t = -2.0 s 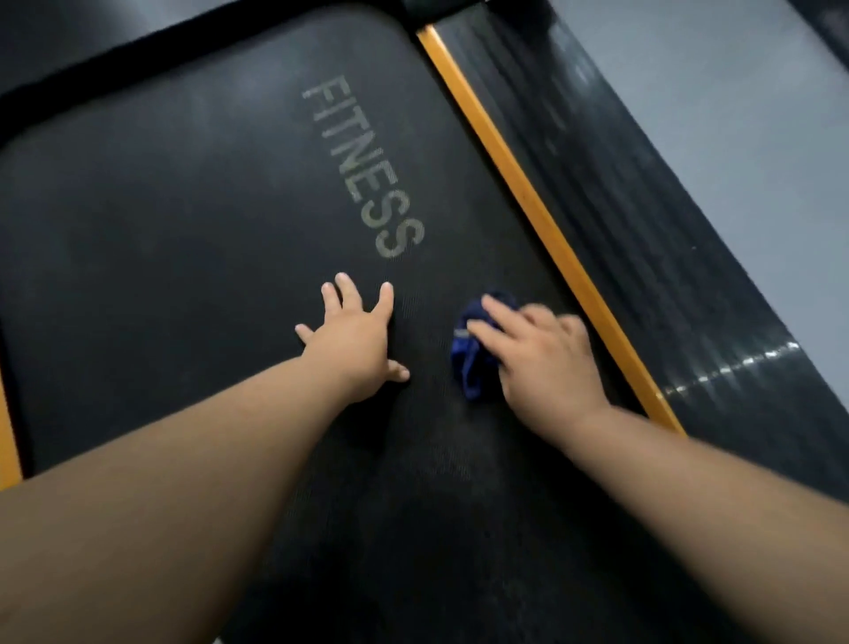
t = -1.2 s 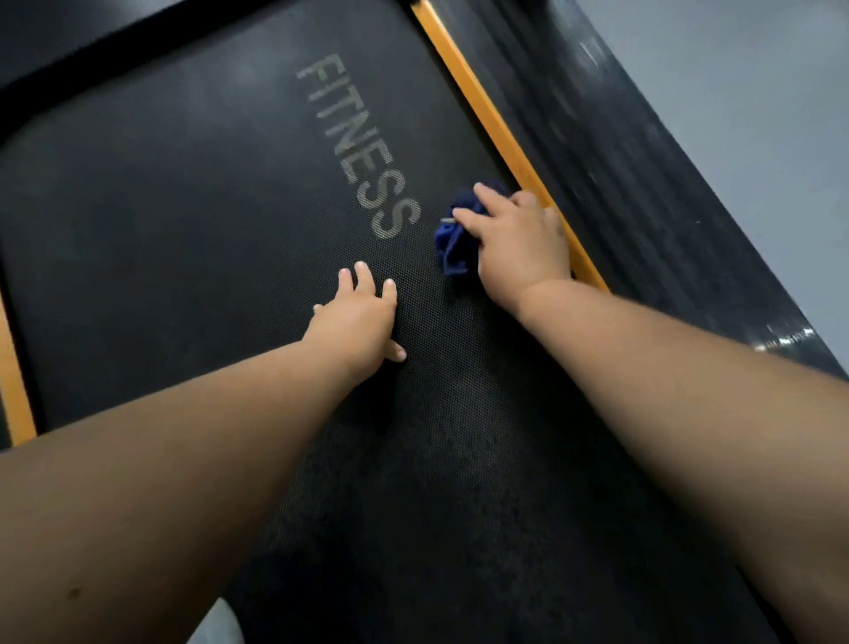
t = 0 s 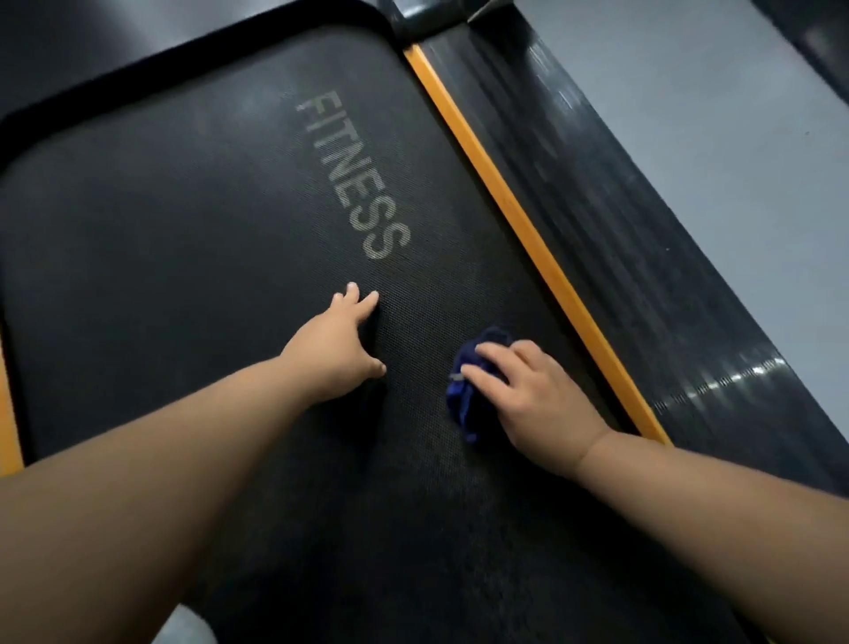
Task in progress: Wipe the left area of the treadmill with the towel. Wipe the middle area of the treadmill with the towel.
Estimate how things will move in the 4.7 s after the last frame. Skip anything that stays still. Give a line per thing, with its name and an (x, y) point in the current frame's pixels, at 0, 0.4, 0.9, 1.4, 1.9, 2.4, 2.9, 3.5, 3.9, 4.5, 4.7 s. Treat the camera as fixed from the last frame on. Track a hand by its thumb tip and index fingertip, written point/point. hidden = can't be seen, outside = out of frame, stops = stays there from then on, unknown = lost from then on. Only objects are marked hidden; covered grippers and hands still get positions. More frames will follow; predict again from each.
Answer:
blue towel: (474, 382) (404, 396) (469, 364) (511, 318) (530, 303) (580, 367) (591, 400) (567, 389) (534, 418) (457, 326) (469, 385)
left hand: (387, 365)/(376, 280) (361, 381)/(339, 309) (491, 418)/(486, 338) (542, 358)/(527, 332) (550, 356)/(541, 331) (576, 424)/(593, 400) (580, 447)/(601, 428) (538, 423)/(557, 410) (507, 461)/(531, 450) (441, 351)/(459, 334) (458, 432)/(475, 416)
right hand: (497, 391)/(476, 366) (420, 398)/(409, 380) (595, 342)/(585, 288) (657, 348)/(653, 305) (660, 349)/(654, 303) (662, 349)/(654, 303) (663, 348)/(656, 303) (654, 349)/(653, 303) (589, 355)/(590, 308) (538, 378)/(513, 335) (534, 376)/(511, 335)

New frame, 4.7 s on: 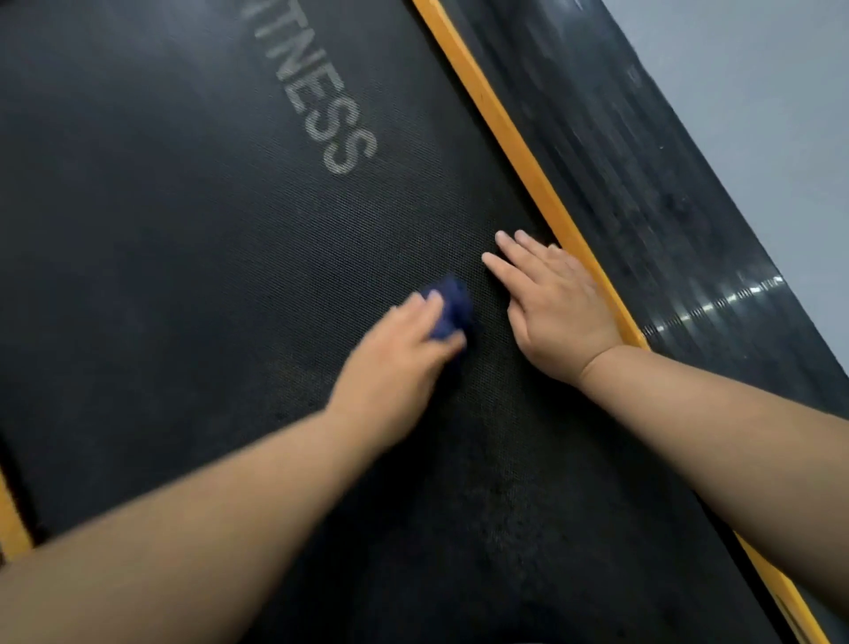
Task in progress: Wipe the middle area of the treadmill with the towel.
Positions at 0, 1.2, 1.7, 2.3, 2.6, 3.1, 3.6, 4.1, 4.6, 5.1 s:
blue towel: (447, 307) (356, 265) (361, 300) (294, 262) (393, 428) (373, 423) (342, 438) (362, 418) (354, 434) (338, 439)
left hand: (436, 355)/(454, 339) (341, 294)/(361, 272) (344, 324)/(364, 312) (288, 299)/(307, 274) (358, 478)/(396, 471) (340, 473)/(377, 449) (305, 482)/(356, 441) (326, 457)/(357, 423) (316, 467)/(347, 432) (286, 468)/(323, 431)
right hand: (515, 294)/(491, 253) (489, 277)/(471, 240) (447, 306)/(420, 275) (408, 295)/(386, 261) (410, 299)/(387, 262) (405, 302)/(382, 260) (404, 303)/(384, 261) (390, 320)/(366, 283) (376, 331)/(359, 291) (376, 333)/(358, 291)

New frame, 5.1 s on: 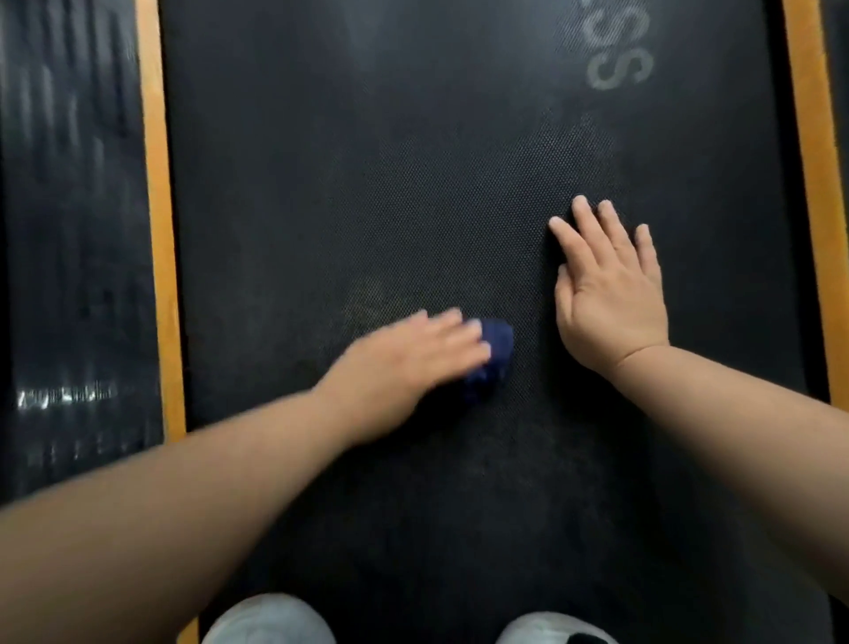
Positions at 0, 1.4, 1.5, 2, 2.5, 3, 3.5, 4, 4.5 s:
blue towel: (487, 352) (378, 248) (402, 169) (371, 205) (314, 339) (315, 349) (314, 372) (271, 399) (250, 395)
left hand: (427, 357)/(472, 339) (284, 300)/(262, 246) (284, 298)/(263, 243) (270, 303)/(257, 251) (206, 363)/(158, 307) (181, 355)/(155, 306) (178, 354)/(154, 305) (155, 350)/(138, 302) (149, 356)/(141, 311)
right hand: (565, 266)/(559, 218) (396, 255)/(380, 227) (414, 186)/(404, 146) (388, 219)/(367, 184) (336, 330)/(304, 317) (348, 343)/(313, 329) (351, 362)/(314, 346) (300, 386)/(273, 372) (277, 390)/(247, 379)

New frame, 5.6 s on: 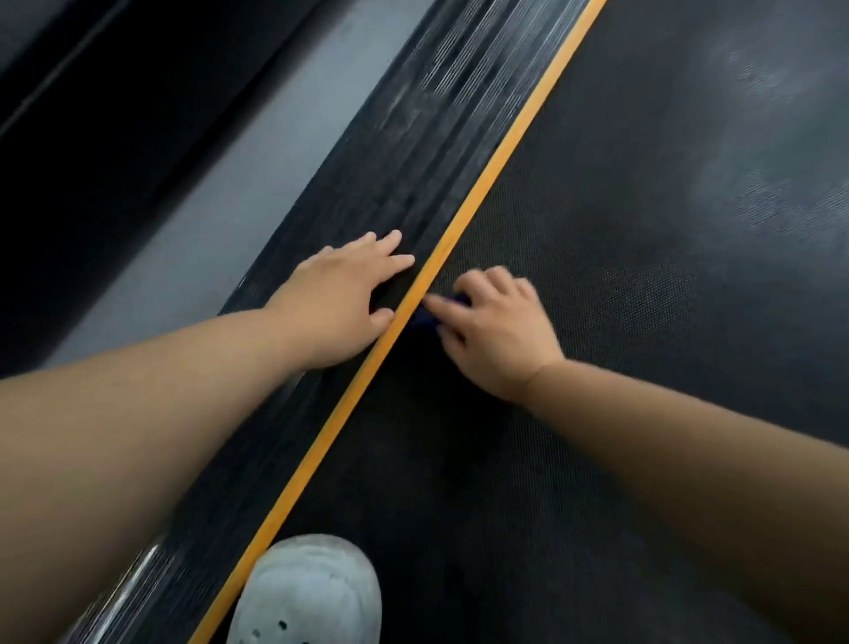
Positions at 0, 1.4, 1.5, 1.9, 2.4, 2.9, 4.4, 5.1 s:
blue towel: (432, 312) (557, 205) (524, 220) (478, 297) (421, 346) (381, 408) (452, 316) (406, 348)
left hand: (396, 306)/(415, 242) (363, 344)/(410, 246) (367, 347)/(414, 247) (365, 343)/(414, 245) (364, 342)/(413, 245) (367, 338)/(414, 241) (327, 405)/(337, 328) (320, 423)/(340, 333)
right hand: (442, 323)/(434, 290) (551, 239)/(575, 184) (526, 258)/(538, 206) (503, 328)/(492, 281) (430, 368)/(418, 333) (403, 437)/(388, 400) (454, 349)/(466, 298) (417, 382)/(420, 320)

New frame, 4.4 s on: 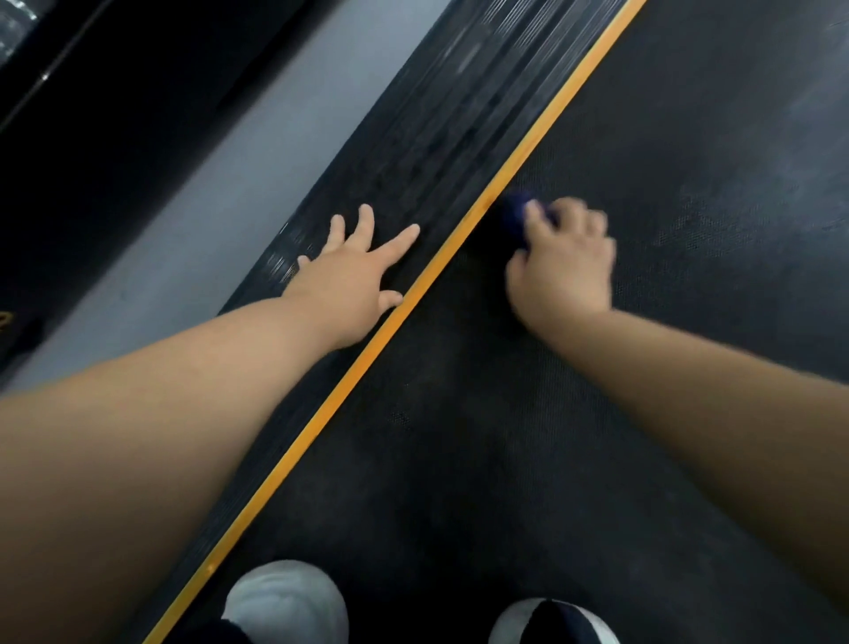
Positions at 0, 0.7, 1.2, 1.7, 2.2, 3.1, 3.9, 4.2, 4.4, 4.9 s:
blue towel: (523, 219) (474, 247) (432, 311) (410, 339) (450, 282) (434, 408) (445, 392) (579, 315) (447, 381) (423, 441)
left hand: (399, 290)/(414, 219) (390, 307)/(416, 225) (393, 304)/(418, 218) (398, 305)/(420, 221) (399, 303)/(417, 220) (370, 355)/(400, 273) (370, 353)/(405, 271) (368, 353)/(412, 268) (368, 353)/(412, 268) (379, 400)/(454, 336)
right hand: (521, 250)/(538, 203) (481, 280)/(490, 221) (453, 333)/(445, 295) (407, 380)/(417, 331) (423, 312)/(457, 261) (447, 431)/(424, 375) (438, 422)/(448, 388) (569, 340)/(575, 303) (443, 420)/(450, 377) (430, 473)/(426, 435)

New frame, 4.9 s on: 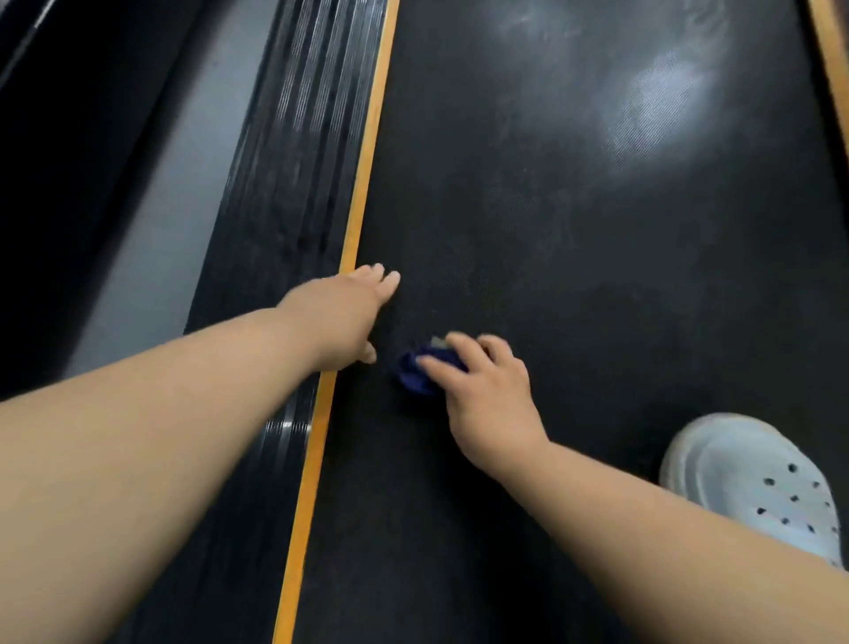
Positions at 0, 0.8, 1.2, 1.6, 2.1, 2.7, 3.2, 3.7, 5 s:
blue towel: (426, 370) (462, 221) (467, 258) (454, 407) (494, 397) (627, 277) (556, 346) (590, 410) (679, 396)
left hand: (369, 354)/(400, 266) (402, 389)/(395, 283) (403, 387)/(393, 281) (427, 411)/(420, 291) (419, 405)/(424, 305) (459, 423)/(437, 326) (454, 427)/(438, 323) (564, 449)/(541, 327) (598, 449)/(591, 331)
right hand: (448, 395)/(425, 363) (482, 243)/(464, 206) (491, 276)/(473, 247) (477, 449)/(457, 403) (515, 427)/(499, 370) (645, 317)/(637, 271) (595, 370)/(568, 330) (629, 430)/(610, 390) (701, 422)/(699, 375)

